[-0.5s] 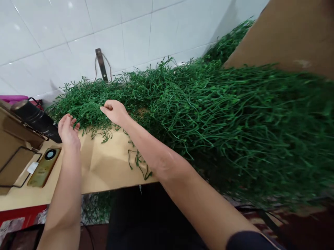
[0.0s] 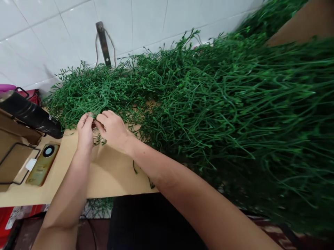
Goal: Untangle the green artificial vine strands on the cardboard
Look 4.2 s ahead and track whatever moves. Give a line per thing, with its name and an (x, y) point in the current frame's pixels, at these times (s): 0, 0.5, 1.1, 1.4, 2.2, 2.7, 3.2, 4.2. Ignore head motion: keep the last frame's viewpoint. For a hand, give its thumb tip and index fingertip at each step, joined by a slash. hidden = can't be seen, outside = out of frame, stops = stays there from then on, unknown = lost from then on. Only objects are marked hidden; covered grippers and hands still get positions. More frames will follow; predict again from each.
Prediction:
branched green artificial vine strand: (95, 125) (97, 124) (97, 127) (96, 125) (95, 131) (91, 137) (90, 141) (102, 143)
left hand: (93, 115)/(92, 120) (97, 112)/(98, 114) (92, 118)/(94, 122) (89, 118)/(90, 120) (86, 119)/(86, 124) (84, 122)/(83, 127) (84, 117)/(86, 124) (106, 122)/(105, 126)
right hand: (96, 122)/(98, 125) (97, 128)/(96, 131) (102, 118)/(103, 112) (101, 120)/(109, 122) (103, 111)/(114, 121) (104, 129)/(119, 142) unknown

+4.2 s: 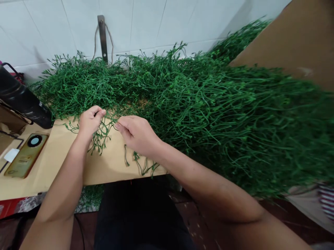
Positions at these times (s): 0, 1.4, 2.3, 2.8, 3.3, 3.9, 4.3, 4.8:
branched green artificial vine strand: (100, 131) (104, 131) (107, 132) (102, 135) (98, 130) (100, 130) (86, 124) (99, 129)
small green plastic sprig: hidden hidden (117, 128) (121, 149) hidden hidden hidden hidden
small green plastic sprig: hidden hidden hidden hidden hidden (110, 122) (101, 158) hidden
left hand: (103, 111)/(102, 116) (109, 118)/(111, 120) (114, 118)/(111, 124) (104, 113)/(103, 118) (105, 111)/(103, 116) (106, 112)/(103, 118) (89, 108)/(89, 113) (108, 107)/(105, 116)
right hand: (116, 124)/(127, 132) (120, 113)/(126, 121) (118, 122)/(122, 128) (121, 138)/(132, 146) unknown

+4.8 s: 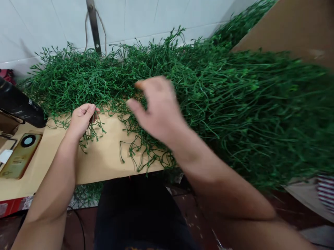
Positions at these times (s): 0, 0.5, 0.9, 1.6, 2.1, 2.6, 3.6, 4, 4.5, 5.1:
branched green artificial vine strand: (91, 127) (88, 128) (91, 126) (95, 129) (82, 127) (89, 124) (96, 126) (96, 122) (97, 125) (100, 128)
small green plastic sprig: hidden hidden hidden (90, 116) (78, 222) hidden hidden hidden hidden hidden
left hand: (99, 103)/(98, 113) (85, 101)/(85, 110) (93, 103)/(93, 112) (96, 105)/(95, 112) (68, 103)/(70, 108) (86, 95)/(86, 107) (103, 107)/(102, 113) (98, 110)/(100, 114) unknown
right hand: (128, 102)/(137, 89) (97, 136)/(97, 141) (153, 94)/(158, 84) (101, 123)/(101, 127) (96, 181)/(93, 179) (156, 81)/(175, 53) (98, 117)/(104, 121) (100, 119)/(103, 124) (91, 132)/(96, 139) (116, 123)/(114, 123)

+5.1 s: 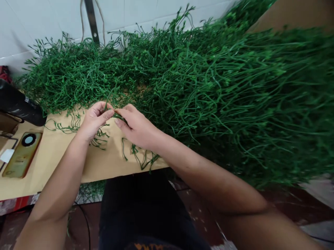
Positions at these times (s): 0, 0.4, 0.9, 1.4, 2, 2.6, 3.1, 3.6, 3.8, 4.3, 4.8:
branched green artificial vine strand: (99, 126) (99, 127) (105, 120) (108, 119) (87, 128) (91, 126) (92, 126) (91, 125) (90, 126) (103, 121) (107, 120)
left hand: (114, 111)/(109, 111) (116, 116)/(111, 111) (116, 114)/(111, 115) (113, 115)/(107, 119) (104, 110)/(100, 115) (130, 120)/(127, 116) (122, 116)/(122, 108) (64, 89)/(86, 87) (59, 91)/(84, 89) (106, 116)/(106, 114) (106, 126)/(102, 119)
right hand: (116, 120)/(114, 120) (116, 114)/(116, 115) (123, 105)/(127, 115) (117, 113)/(124, 123) (117, 131)/(135, 141) (174, 94)/(197, 61) (121, 126)/(118, 120) (97, 140)/(95, 125) (103, 125)/(100, 128) (115, 111)/(112, 111) (119, 112)/(116, 107)

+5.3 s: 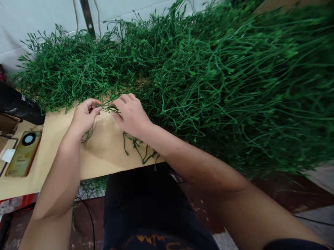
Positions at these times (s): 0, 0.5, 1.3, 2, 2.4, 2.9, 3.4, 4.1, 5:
branched green artificial vine strand: (103, 110) (102, 108) (104, 108) (90, 115) (100, 109) (105, 111) (104, 107) (80, 111) (114, 109)
left hand: (101, 109)/(101, 106) (99, 104)/(95, 111) (104, 101)/(98, 109) (88, 101)/(85, 110) (103, 106)/(100, 104) (106, 107)/(108, 103) (101, 104)/(102, 108) (76, 99)/(79, 103) (118, 110)/(114, 111)
right hand: (113, 113)/(112, 109) (108, 115)/(111, 108) (109, 115)/(112, 123) (118, 128)/(132, 140) (189, 66)/(185, 61) (111, 107)/(110, 101) (111, 107)/(113, 113) (124, 125)/(128, 137) (123, 111)/(124, 115)

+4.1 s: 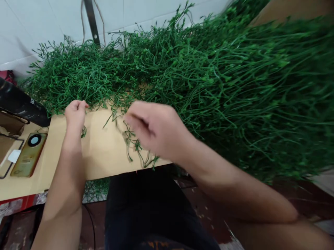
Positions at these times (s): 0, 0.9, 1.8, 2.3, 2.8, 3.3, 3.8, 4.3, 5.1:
branched green artificial vine strand: (85, 115) (119, 113) (118, 115) (91, 121) (77, 120) (84, 115) (87, 113) (94, 112) (86, 118)
left hand: (83, 103)/(85, 107) (123, 115)/(119, 115) (115, 112)/(118, 116) (89, 107)/(92, 110) (67, 95)/(70, 100) (77, 90)/(82, 103) (81, 91)/(86, 102) (78, 90)/(85, 101) unknown
right hand: (129, 128)/(133, 139) (128, 115)/(128, 119) (125, 120)/(132, 126) (137, 122)/(142, 136) (157, 93)/(157, 82) (83, 125)/(93, 119) (84, 124)/(95, 122) (99, 107)/(105, 116) (106, 131)/(107, 136)

